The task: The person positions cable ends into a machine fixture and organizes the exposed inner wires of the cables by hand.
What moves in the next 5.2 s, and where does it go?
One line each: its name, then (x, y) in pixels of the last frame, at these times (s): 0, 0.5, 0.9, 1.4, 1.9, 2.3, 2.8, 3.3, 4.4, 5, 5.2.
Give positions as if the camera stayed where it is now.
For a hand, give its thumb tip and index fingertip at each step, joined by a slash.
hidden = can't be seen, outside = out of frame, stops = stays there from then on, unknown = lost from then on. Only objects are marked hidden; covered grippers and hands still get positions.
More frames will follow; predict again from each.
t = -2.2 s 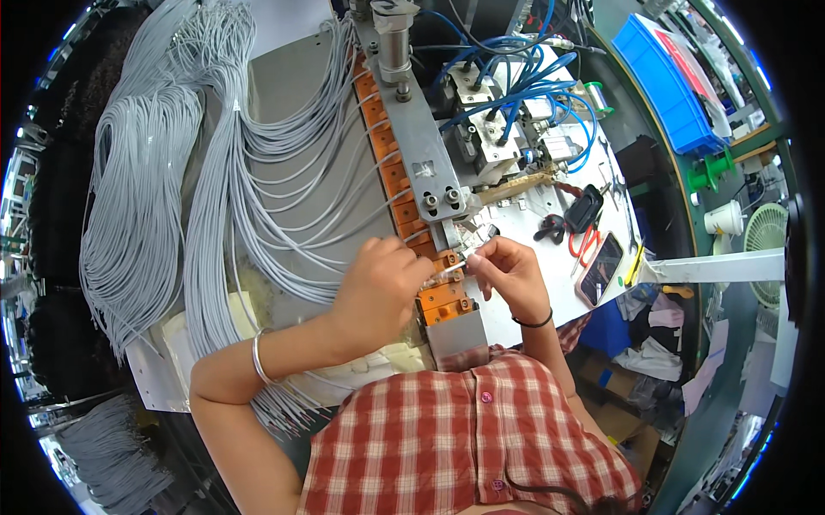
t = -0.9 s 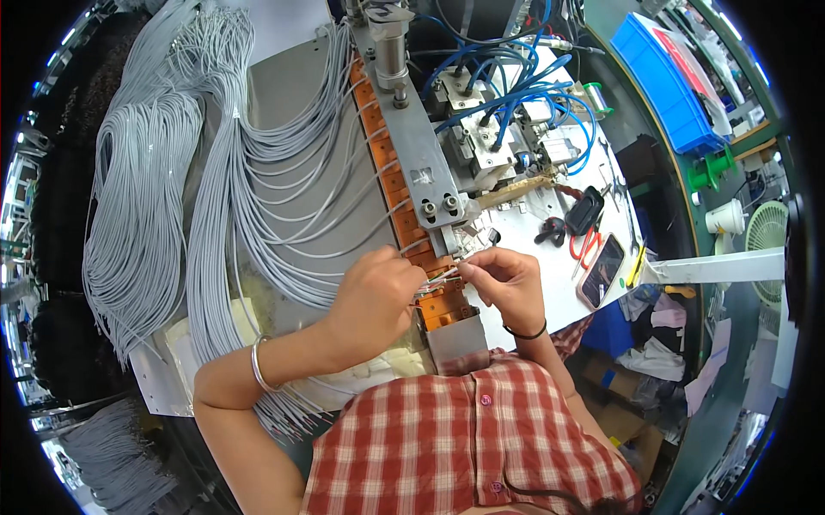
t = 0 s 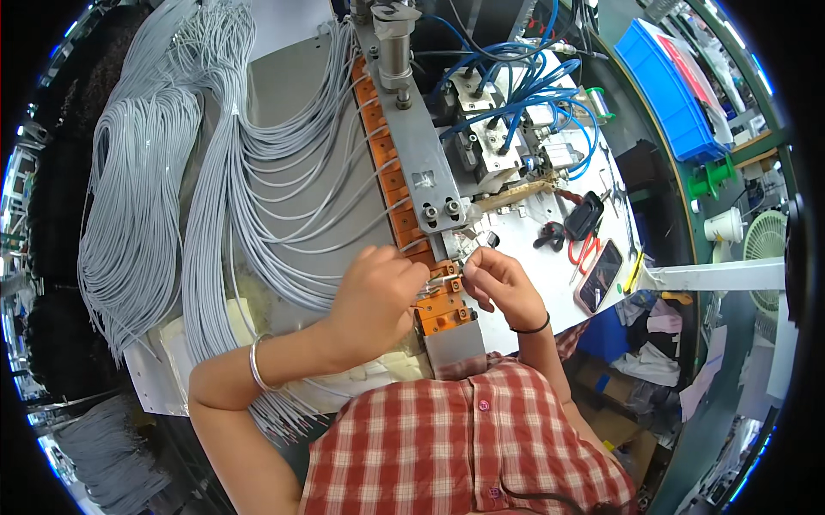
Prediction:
bunch of grey cables: (436, 282) (436, 288) (436, 285) (434, 295) (436, 281) (420, 311) (435, 299) (434, 285) (444, 291) stops
left hand: (402, 304)/(420, 287) (419, 304)/(427, 289) (418, 301)/(422, 290) (412, 301)/(423, 291) (403, 298)/(418, 284) (406, 316)/(408, 306) (400, 310)/(400, 302) (393, 298)/(404, 290) (404, 299)/(420, 290) stops
right hand: (468, 269)/(468, 276) (455, 287)/(455, 281) (466, 274)/(463, 271) (461, 298)/(458, 298) (465, 267)/(469, 275) (469, 269)/(474, 273) (460, 284)/(456, 274) (459, 276)/(455, 271) (468, 272)/(470, 275) (465, 278)/(465, 274) (472, 272)/(470, 270)

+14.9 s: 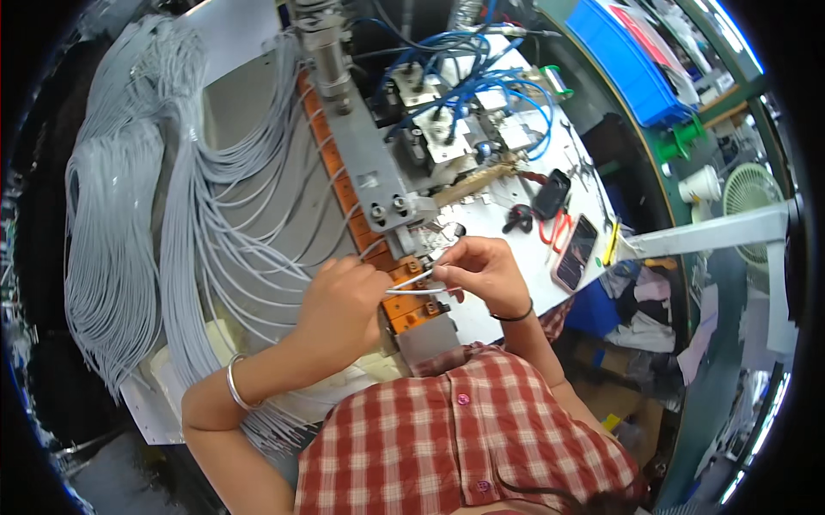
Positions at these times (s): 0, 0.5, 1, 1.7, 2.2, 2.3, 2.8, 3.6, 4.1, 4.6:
left hand: (379, 301)/(389, 294) (369, 294)/(379, 287) (397, 302)/(398, 287) (371, 295)/(384, 287) (387, 298)/(394, 294) (384, 294)/(390, 290) (373, 302)/(387, 293) (393, 296)/(390, 289) (392, 294)/(388, 289) (384, 299)/(385, 295)
right hand: (438, 274)/(440, 273) (435, 261)/(440, 268) (421, 285)/(420, 277) (435, 269)/(432, 268) (435, 263)/(438, 266) (438, 257)/(439, 264) (437, 261)/(439, 269) (440, 266)/(437, 263) (439, 278)/(432, 280) (435, 285)/(430, 284)

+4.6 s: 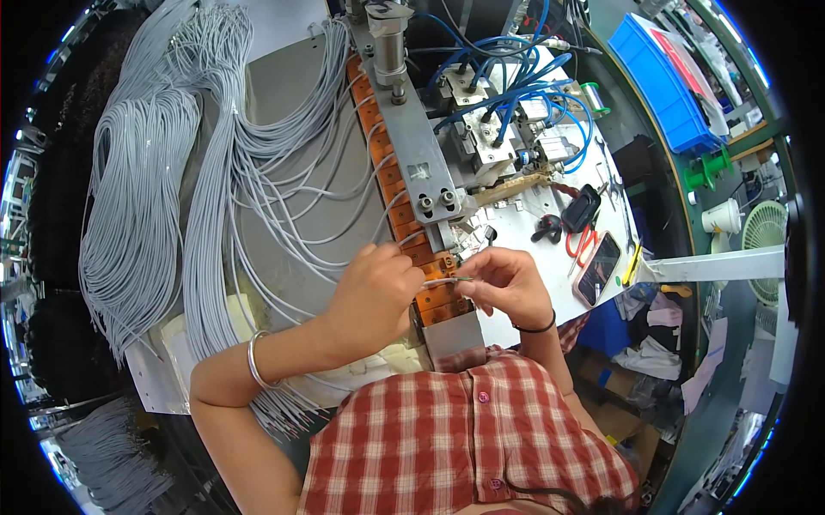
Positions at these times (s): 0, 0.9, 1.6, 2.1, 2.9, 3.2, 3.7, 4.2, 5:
left hand: (411, 291)/(413, 287) (401, 293)/(412, 290) (393, 315)/(388, 309) (378, 314)/(385, 303) stops
right hand: (463, 283)/(458, 282) (466, 259)/(468, 265) (478, 252)/(477, 256) (598, 260)/(618, 256) (593, 302)/(597, 294) (591, 306)/(593, 297) (592, 303)/(593, 294) (602, 300)/(608, 289) (606, 308)/(606, 299)

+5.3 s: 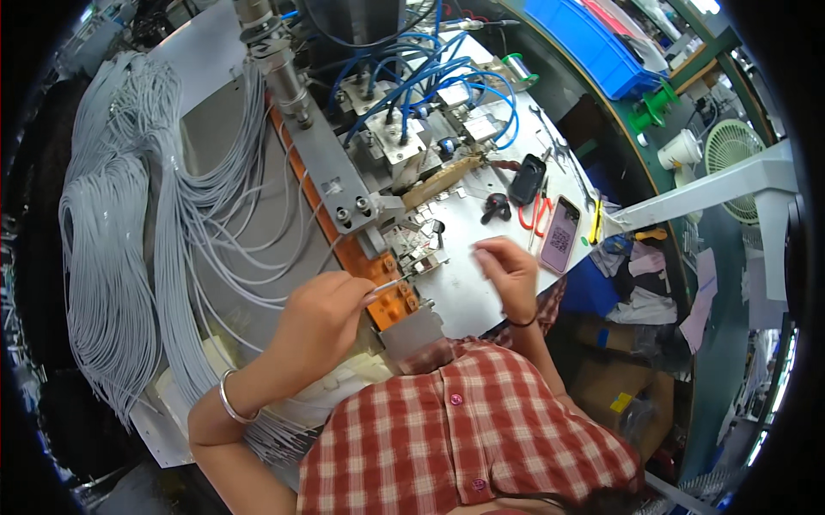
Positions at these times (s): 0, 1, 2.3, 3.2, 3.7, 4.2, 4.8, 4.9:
grey cable with stripped end: (384, 286) (383, 298) (278, 295) stops
left hand: (368, 303)/(367, 294) (368, 301)/(356, 298) (318, 374)/(318, 369) (319, 371)/(326, 362) stops
right hand: (481, 256)/(479, 249) (402, 293)/(398, 292) (551, 213)/(572, 202) (566, 224)/(575, 214) (567, 220)/(568, 204) (575, 224)/(578, 208) (567, 222)/(567, 205) (573, 225)/(575, 208)

